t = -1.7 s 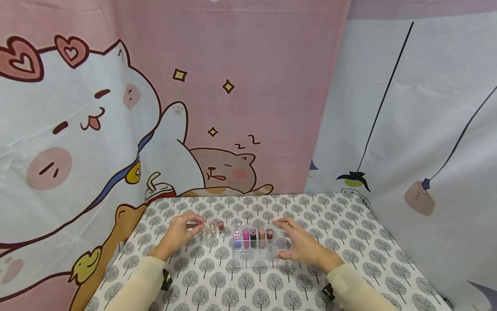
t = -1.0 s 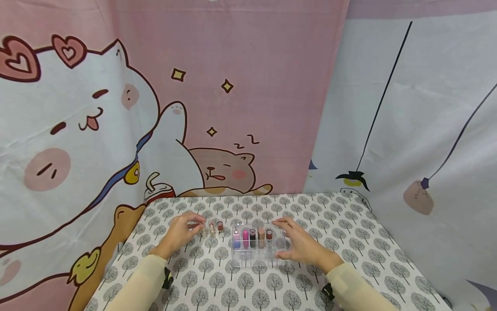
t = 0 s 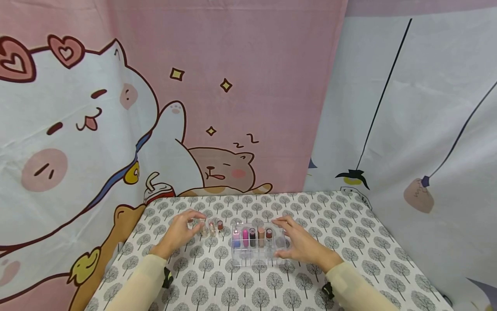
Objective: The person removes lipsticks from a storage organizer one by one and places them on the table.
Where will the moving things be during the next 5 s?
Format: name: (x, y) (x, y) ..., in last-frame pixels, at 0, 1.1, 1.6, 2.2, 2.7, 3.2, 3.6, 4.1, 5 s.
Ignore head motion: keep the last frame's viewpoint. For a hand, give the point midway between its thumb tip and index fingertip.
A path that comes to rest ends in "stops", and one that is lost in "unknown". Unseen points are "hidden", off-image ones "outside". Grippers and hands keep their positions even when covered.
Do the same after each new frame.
left hand: (210, 222) (220, 220) (230, 225) (240, 230) (243, 231) (245, 233) stops

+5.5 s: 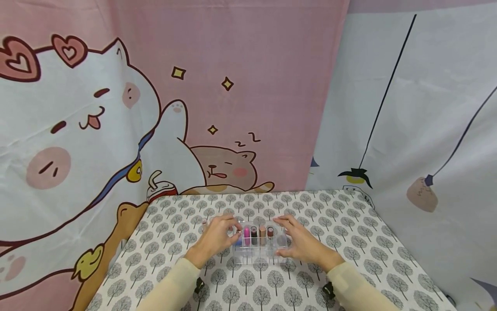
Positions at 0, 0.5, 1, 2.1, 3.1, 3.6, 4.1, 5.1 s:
pink-and-blue gradient lipstick: (238, 238) (238, 237) (238, 236) (238, 229) (228, 218) (218, 213) (209, 211) (195, 217)
left hand: (247, 234) (247, 235) (247, 231) (244, 223) (232, 213) (221, 208) (212, 206) (199, 212)

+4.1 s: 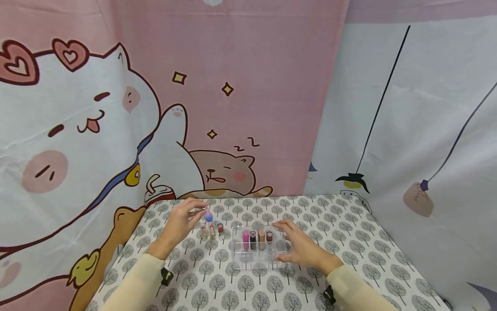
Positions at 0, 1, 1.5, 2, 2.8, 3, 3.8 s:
pink-and-blue gradient lipstick: (208, 215) (194, 221) (194, 227) (195, 232) stops
left hand: (211, 210) (198, 216) (200, 222) (200, 226) (199, 227) (200, 227) (202, 224)

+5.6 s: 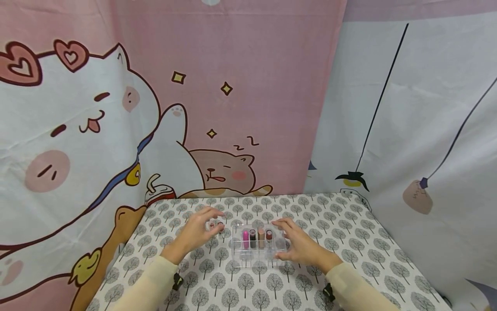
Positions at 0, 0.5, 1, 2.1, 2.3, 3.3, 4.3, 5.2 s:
hot pink lipstick: (245, 239) (245, 239) (245, 239) (247, 239) (246, 239) (244, 234) (227, 224) (221, 239)
left hand: (229, 222) (243, 227) (252, 230) (254, 236) (254, 236) (249, 232) (232, 219) (227, 234)

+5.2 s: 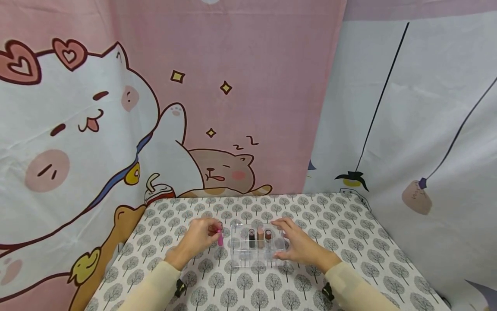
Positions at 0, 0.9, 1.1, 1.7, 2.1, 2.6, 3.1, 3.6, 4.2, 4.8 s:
left hand: (226, 234) (228, 233) (232, 230) (247, 230) (251, 232) (256, 233) stops

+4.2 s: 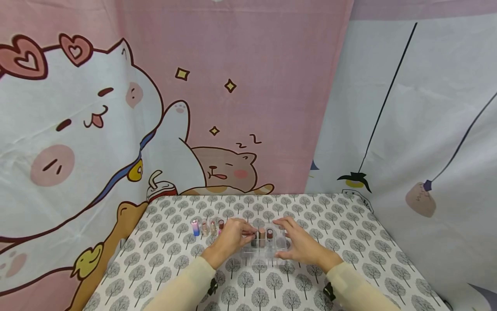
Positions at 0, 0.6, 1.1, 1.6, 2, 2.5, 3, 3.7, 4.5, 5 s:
black lipstick: (253, 238) (253, 237) (253, 236) (253, 234) (254, 232) (251, 230) (247, 229) (238, 224) (225, 222) (215, 222)
left hand: (261, 234) (260, 233) (260, 232) (260, 229) (260, 228) (257, 226) (253, 224) (243, 219) (229, 215) (219, 215)

